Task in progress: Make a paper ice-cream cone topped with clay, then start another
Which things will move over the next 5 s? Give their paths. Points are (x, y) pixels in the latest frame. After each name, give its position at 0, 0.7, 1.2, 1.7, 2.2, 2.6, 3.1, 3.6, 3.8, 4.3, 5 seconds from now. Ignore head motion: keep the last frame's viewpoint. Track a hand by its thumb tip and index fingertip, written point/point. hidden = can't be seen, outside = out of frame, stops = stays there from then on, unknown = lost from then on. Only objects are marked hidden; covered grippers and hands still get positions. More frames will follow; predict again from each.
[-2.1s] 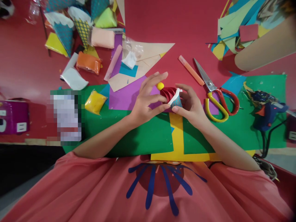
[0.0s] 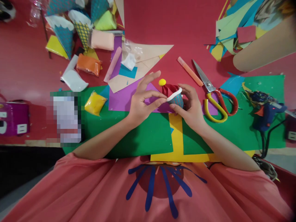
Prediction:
blue paper ice-cream cone with red swirl, white clay rim and yellow ball: (173, 95) (174, 95) (174, 96) (174, 95) (173, 96) (171, 97) (171, 105) stops
left hand: (166, 101)/(166, 98) (166, 99)/(165, 98) (167, 102)/(165, 98) (165, 101)/(162, 97) (167, 103)/(168, 100) (166, 103)/(164, 100) (167, 107)/(164, 108) (167, 107)/(163, 109) (169, 109)/(161, 110) (166, 106)/(164, 100) (169, 109)/(165, 108)
right hand: (168, 105)/(175, 86) (169, 105)/(176, 86) (169, 106)/(175, 86) (169, 107)/(178, 85) (169, 107)/(175, 85) (168, 107)/(170, 88) (168, 109)/(165, 94) (171, 108)/(165, 99) (169, 109)/(166, 98) (171, 108)/(170, 97) (169, 108)/(170, 97)

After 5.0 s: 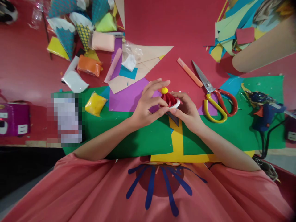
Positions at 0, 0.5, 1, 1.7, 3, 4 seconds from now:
blue paper ice-cream cone with red swirl, white clay rim and yellow ball: (172, 105) (171, 105) (171, 105) (170, 105) (172, 99) (170, 98)
left hand: (168, 110)/(165, 108) (169, 108)/(164, 107) (169, 108)/(163, 108) (169, 106)/(162, 108) (168, 104)/(166, 102) (166, 103)/(164, 101)
right hand: (169, 109)/(170, 98) (168, 111)/(169, 99) (169, 107)/(169, 103) (170, 108)/(170, 103) (170, 106)/(174, 86) (169, 105)/(171, 89)

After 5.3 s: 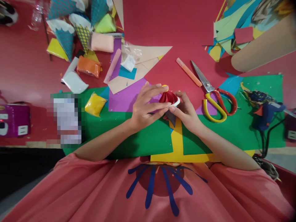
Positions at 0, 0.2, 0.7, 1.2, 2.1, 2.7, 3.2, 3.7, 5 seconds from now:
left hand: (166, 108)/(171, 105) (166, 109)/(167, 105) (165, 108)/(166, 108) (166, 107)/(166, 103) (166, 106)/(165, 99) (164, 105)/(163, 98) (166, 105)/(165, 103) (165, 104)/(163, 102) (166, 107)/(167, 107)
right hand: (169, 107)/(172, 97) (168, 109)/(171, 96) (171, 108)/(166, 93) (165, 111)/(170, 89) (169, 105)/(172, 88) (167, 107)/(172, 87) (165, 109)/(173, 88) (170, 106)/(169, 90) (173, 104)/(168, 89)

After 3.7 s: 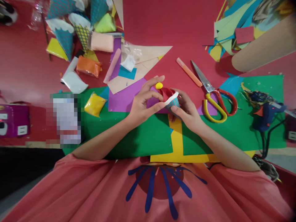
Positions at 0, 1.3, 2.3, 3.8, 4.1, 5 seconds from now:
left hand: (165, 105)/(163, 103) (165, 108)/(167, 108) (167, 109)/(167, 109) (164, 103)/(164, 100) (162, 102)/(162, 101) (164, 106)/(167, 102)
right hand: (169, 106)/(169, 90) (173, 105)/(168, 90) (167, 108)/(168, 99) (166, 112)/(166, 99) (165, 113)/(169, 91) (165, 112)/(171, 91)

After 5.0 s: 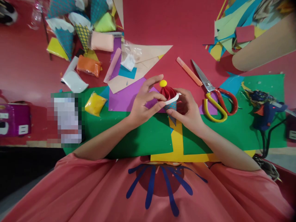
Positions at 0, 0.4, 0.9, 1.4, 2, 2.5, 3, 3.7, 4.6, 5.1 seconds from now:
blue paper ice-cream cone with red swirl, white clay rim and yellow ball: (170, 99) (171, 100) (172, 99) (172, 99) (172, 100) (172, 104) (171, 103) (168, 107) (173, 103) (171, 102)
left hand: (164, 105)/(167, 101) (164, 105)/(166, 103) (165, 108)/(165, 103) (166, 107)/(165, 101) (167, 107)/(169, 101) (168, 114)/(170, 105) (166, 109)/(169, 104) (165, 108)/(161, 108) (168, 108)/(164, 106) (167, 114)/(157, 86)
right hand: (165, 111)/(171, 91) (172, 107)/(171, 90) (169, 110)/(168, 90) (164, 110)/(170, 91) (163, 111)/(171, 91) (173, 104)/(175, 95) (169, 109)/(169, 95) (170, 108)/(168, 98) (178, 103)/(167, 95) (168, 109)/(167, 100)

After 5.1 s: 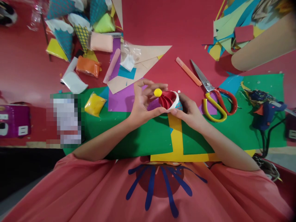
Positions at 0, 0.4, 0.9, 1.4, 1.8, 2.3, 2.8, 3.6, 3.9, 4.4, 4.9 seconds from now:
left hand: (166, 114)/(156, 86) (168, 114)/(163, 81) (169, 110)/(172, 96) (167, 105)/(170, 92) (166, 106)/(168, 103) (168, 107)/(167, 108) (167, 105)/(166, 109) (168, 105)/(166, 106) (168, 106)/(167, 108) (168, 111)/(168, 111) (169, 107)/(166, 108)
right hand: (167, 110)/(167, 100) (163, 115)/(168, 96) (164, 113)/(165, 101) (165, 108)/(167, 107) (167, 107)/(171, 106) (165, 107)/(171, 109) (165, 106)/(171, 109) (167, 106)/(168, 109) (165, 106)/(168, 108) (171, 102)/(173, 116) (165, 107)/(177, 111)

